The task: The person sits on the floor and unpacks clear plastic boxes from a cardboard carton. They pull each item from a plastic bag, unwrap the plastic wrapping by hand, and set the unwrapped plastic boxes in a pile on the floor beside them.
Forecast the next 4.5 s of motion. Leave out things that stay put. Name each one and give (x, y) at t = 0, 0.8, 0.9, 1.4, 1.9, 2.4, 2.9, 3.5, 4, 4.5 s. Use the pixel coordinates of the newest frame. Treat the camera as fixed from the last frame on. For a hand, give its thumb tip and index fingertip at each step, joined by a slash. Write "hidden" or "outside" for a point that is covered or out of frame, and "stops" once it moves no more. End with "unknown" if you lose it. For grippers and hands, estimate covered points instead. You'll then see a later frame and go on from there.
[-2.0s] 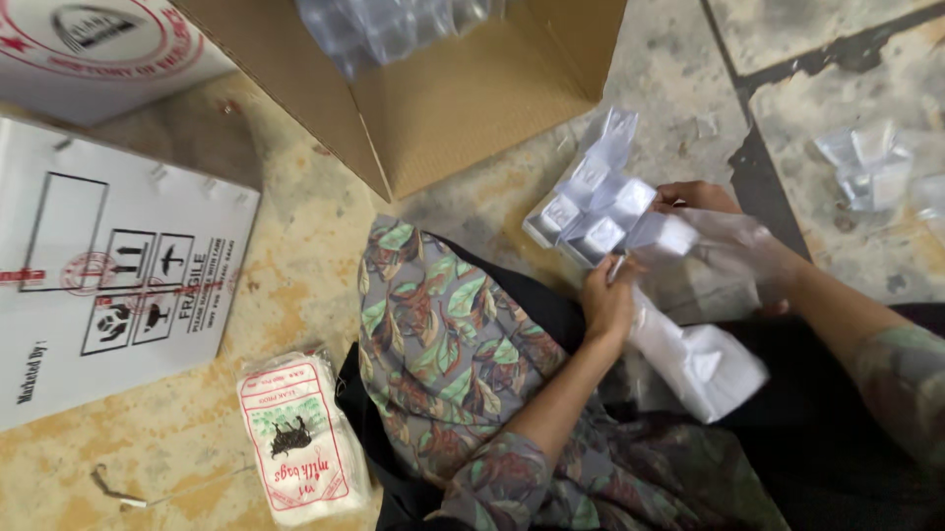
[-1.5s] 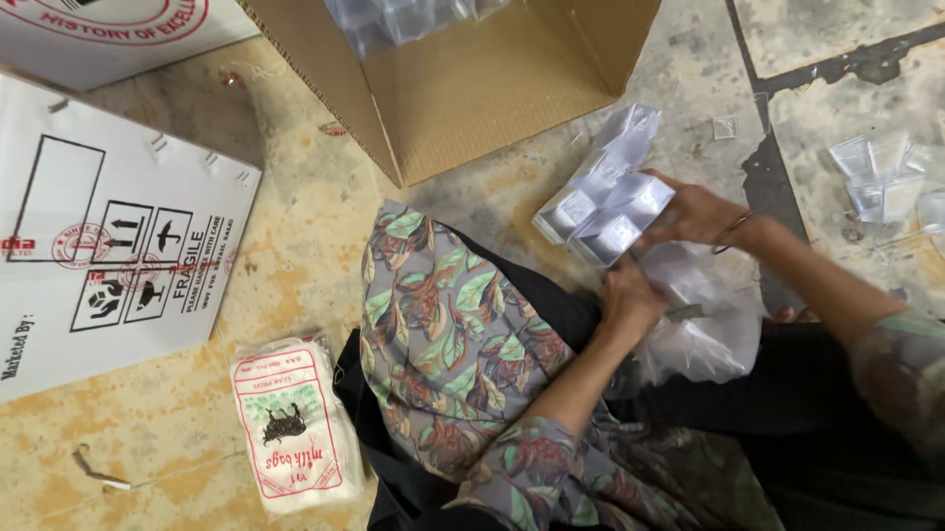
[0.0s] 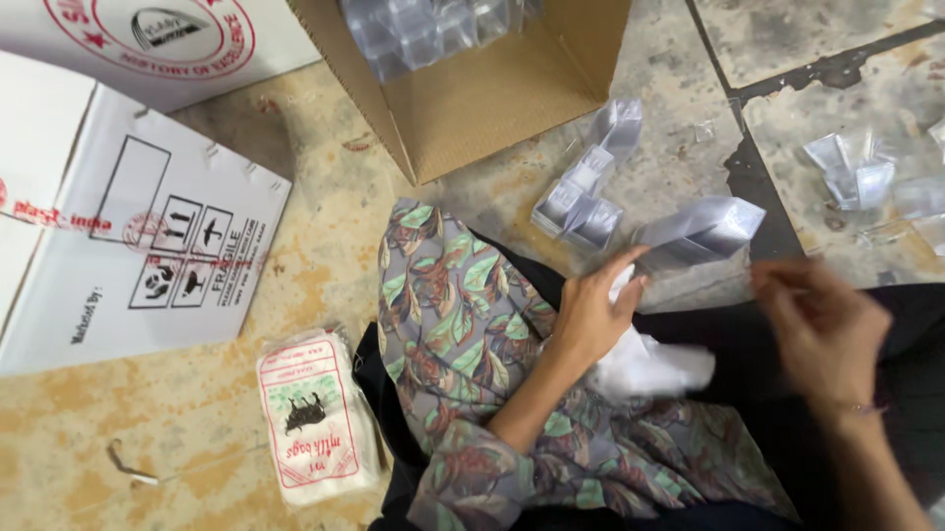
bunch of thin plastic bags: (642, 361) (622, 375) (620, 378) (605, 384) (612, 378) (605, 416) (684, 356) (678, 345) (709, 329) (688, 328)
stack of clear plastic boxes: (698, 233) (698, 233) (698, 233) (698, 233) (698, 233) (698, 233) (706, 229) (709, 233) (716, 134) (660, 110)
left hand: (642, 283)/(638, 245) (632, 310)/(623, 295) (630, 304)/(622, 306) (635, 314)/(619, 322) (614, 290)/(630, 305) (643, 320)/(651, 317) (666, 242)/(669, 254) (653, 256)/(644, 245) (670, 234)/(670, 229) (688, 253)/(668, 193)
right hand: (765, 284)/(760, 275) (662, 308)/(658, 292) (659, 307)/(656, 297) (660, 305)/(651, 309) (666, 299)/(648, 296) (750, 282)/(730, 292) (736, 206)/(711, 186) (679, 279)/(671, 245) (677, 205)/(695, 212) (688, 148)/(705, 139)

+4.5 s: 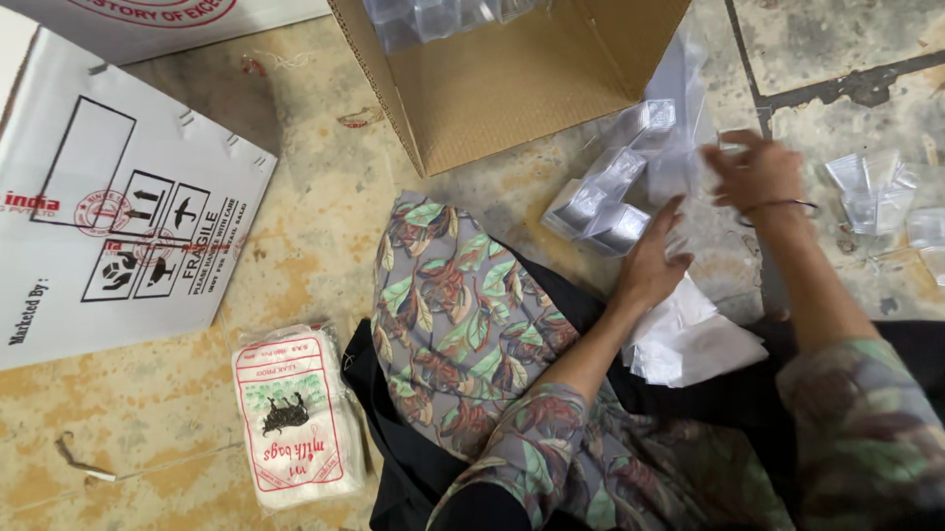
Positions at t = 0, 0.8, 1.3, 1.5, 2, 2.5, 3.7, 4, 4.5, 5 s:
bunch of thin plastic bags: (684, 333) (705, 332) (684, 307) (674, 312) (646, 321) (635, 325) (632, 341) (624, 347) (605, 352) (609, 345)
left hand: (691, 257)/(676, 195) (666, 231)/(694, 206) (646, 217)/(677, 196) (649, 217)/(676, 202) (642, 227)/(643, 233) (644, 240)/(643, 248) (602, 241)/(604, 243) (606, 245)/(610, 260) (617, 265)/(615, 265) (611, 259)/(616, 262)
right hand: (703, 149)/(719, 141) (707, 244)/(711, 228) (688, 236)/(684, 224) (690, 234)/(688, 227) (671, 234)/(659, 225) (687, 228)/(673, 228) (672, 229)/(660, 227) (636, 256)/(629, 252) (652, 263)/(627, 243) (646, 254)/(633, 253)

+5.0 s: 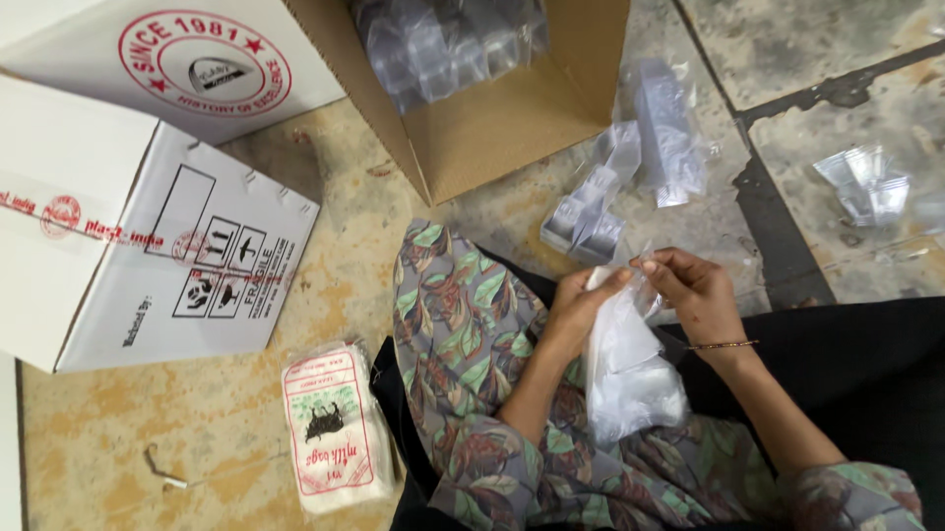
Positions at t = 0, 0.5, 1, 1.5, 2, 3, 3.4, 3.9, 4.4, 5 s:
bunch of thin plastic bags: (628, 361) (638, 361) (636, 371) (630, 381) (629, 336) (621, 350) (616, 362) (627, 357) (611, 388) (610, 387)
stack of clear plastic boxes: (598, 237) (598, 237) (598, 237) (598, 237) (610, 235) (626, 265) (633, 271) (714, 221) (656, 261) (650, 254)
left hand: (621, 278)/(628, 281) (620, 272)/(630, 268) (626, 277)/(635, 270) (613, 275)/(617, 272) (590, 241)/(586, 244) (595, 275)/(598, 252) (611, 293)/(612, 252) (622, 286)/(624, 247) (622, 303)/(619, 274) (603, 305)/(635, 289)
right hand: (652, 269)/(641, 270) (642, 270)/(631, 261) (649, 264)/(639, 264) (679, 254)/(668, 260) (624, 207)/(621, 209) (628, 170)/(635, 129) (653, 262)/(660, 211) (684, 260)/(697, 228) (692, 297)/(703, 252) (632, 329)/(636, 312)

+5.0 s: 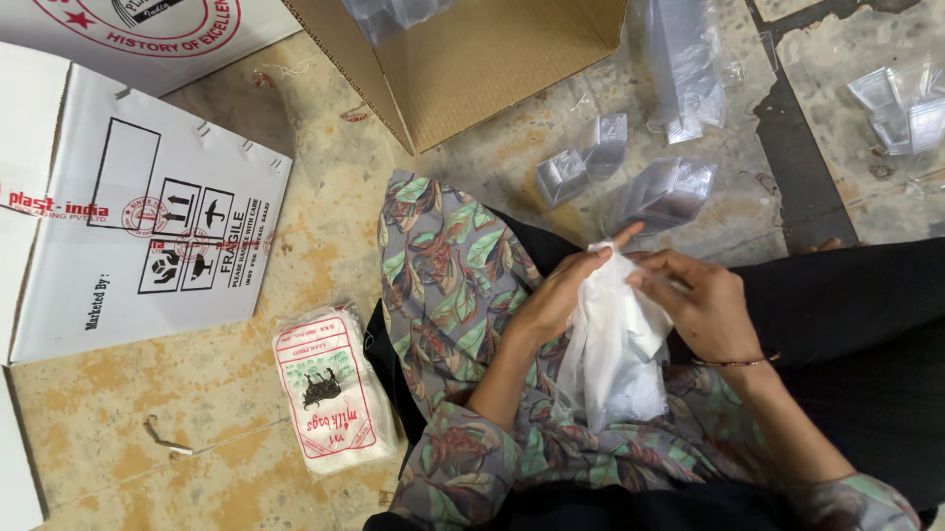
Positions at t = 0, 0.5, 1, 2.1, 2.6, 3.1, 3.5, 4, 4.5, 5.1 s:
left hand: (606, 255)/(640, 236) (629, 262)/(637, 254) (610, 269)/(615, 269) (623, 270)/(625, 276) (621, 266)/(623, 271) (624, 267)/(625, 277) (625, 267)/(626, 274) (627, 265)/(628, 277) (620, 254)/(624, 276) (616, 250)/(628, 275)
right hand: (637, 279)/(641, 261) (652, 264)/(657, 251) (659, 273)/(648, 261) (658, 264)/(650, 263) (672, 263)/(645, 254) (661, 265)/(654, 262) (664, 254)/(653, 259) (656, 256)/(649, 262) (655, 261)/(648, 266) (659, 255)/(655, 282)

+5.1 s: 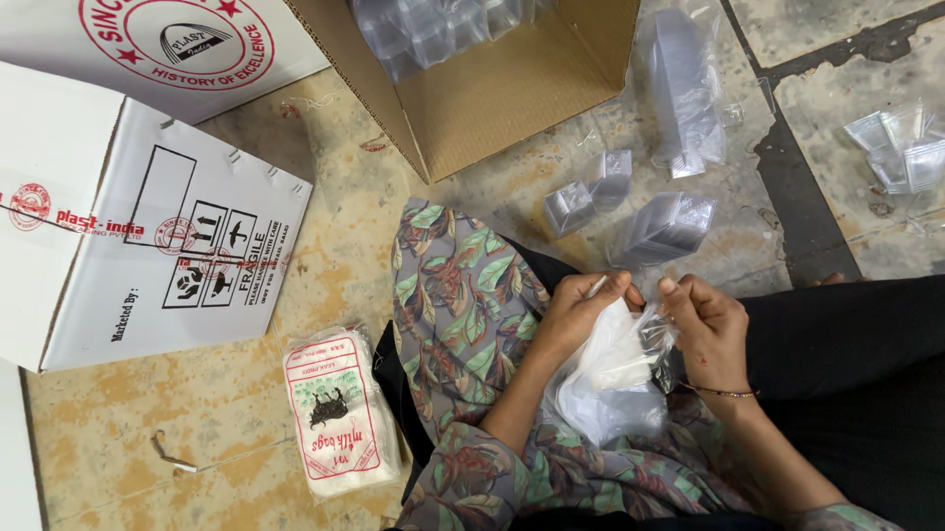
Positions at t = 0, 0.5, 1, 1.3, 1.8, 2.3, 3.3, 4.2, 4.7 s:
bunch of thin plastic bags: (608, 369) (608, 369) (608, 369) (611, 373) (614, 370) (629, 376) (617, 378) (636, 387) (629, 372)
left hand: (622, 278)/(634, 304) (624, 280)/(633, 301) (629, 281)/(637, 302) (643, 302)/(644, 303) (633, 296)/(634, 297) (643, 297)/(645, 287) (645, 299)/(627, 284) (630, 295)/(643, 294) (614, 282)/(621, 288)
right hand: (665, 284)/(660, 311) (659, 295)/(654, 296) (659, 291)/(656, 294) (667, 285)/(658, 293) (660, 289)/(651, 290) (661, 297)/(646, 265) (650, 303)/(652, 268) (629, 301)/(639, 317) (675, 293)/(675, 287)

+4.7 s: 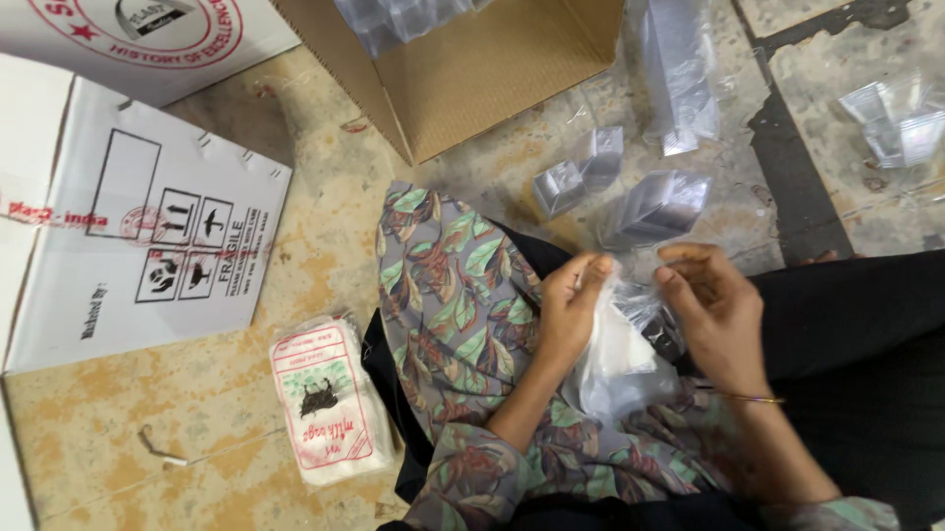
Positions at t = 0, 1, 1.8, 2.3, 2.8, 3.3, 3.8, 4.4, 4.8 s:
bunch of thin plastic bags: (620, 354) (615, 352) (620, 347) (632, 330) (624, 228) (591, 135) (600, 188) (742, 340) (737, 317)
stack of clear plastic boxes: (678, 74) (678, 74) (678, 74) (678, 74) (678, 74) (678, 74) (678, 74) (692, 105) (696, 103)
stack of clear plastic boxes: (656, 209) (656, 209) (668, 205) (686, 214) (634, 26) outside outside stops
left hand: (605, 264)/(612, 269) (626, 287)/(632, 282) (626, 220)/(633, 223) (622, 218)/(616, 211) (593, 132)/(605, 121) (536, 48)/(534, 25) (605, 95)/(615, 93) (736, 237)/(705, 216) (725, 221)/(719, 198)
right hand: (666, 273)/(667, 268) (658, 284)/(657, 266) (709, 167)/(699, 164) (663, 236)/(668, 220) (671, 172)/(691, 121) outside (608, 40)/(613, 28) (662, 23)/outside (682, 43)/(708, 13)

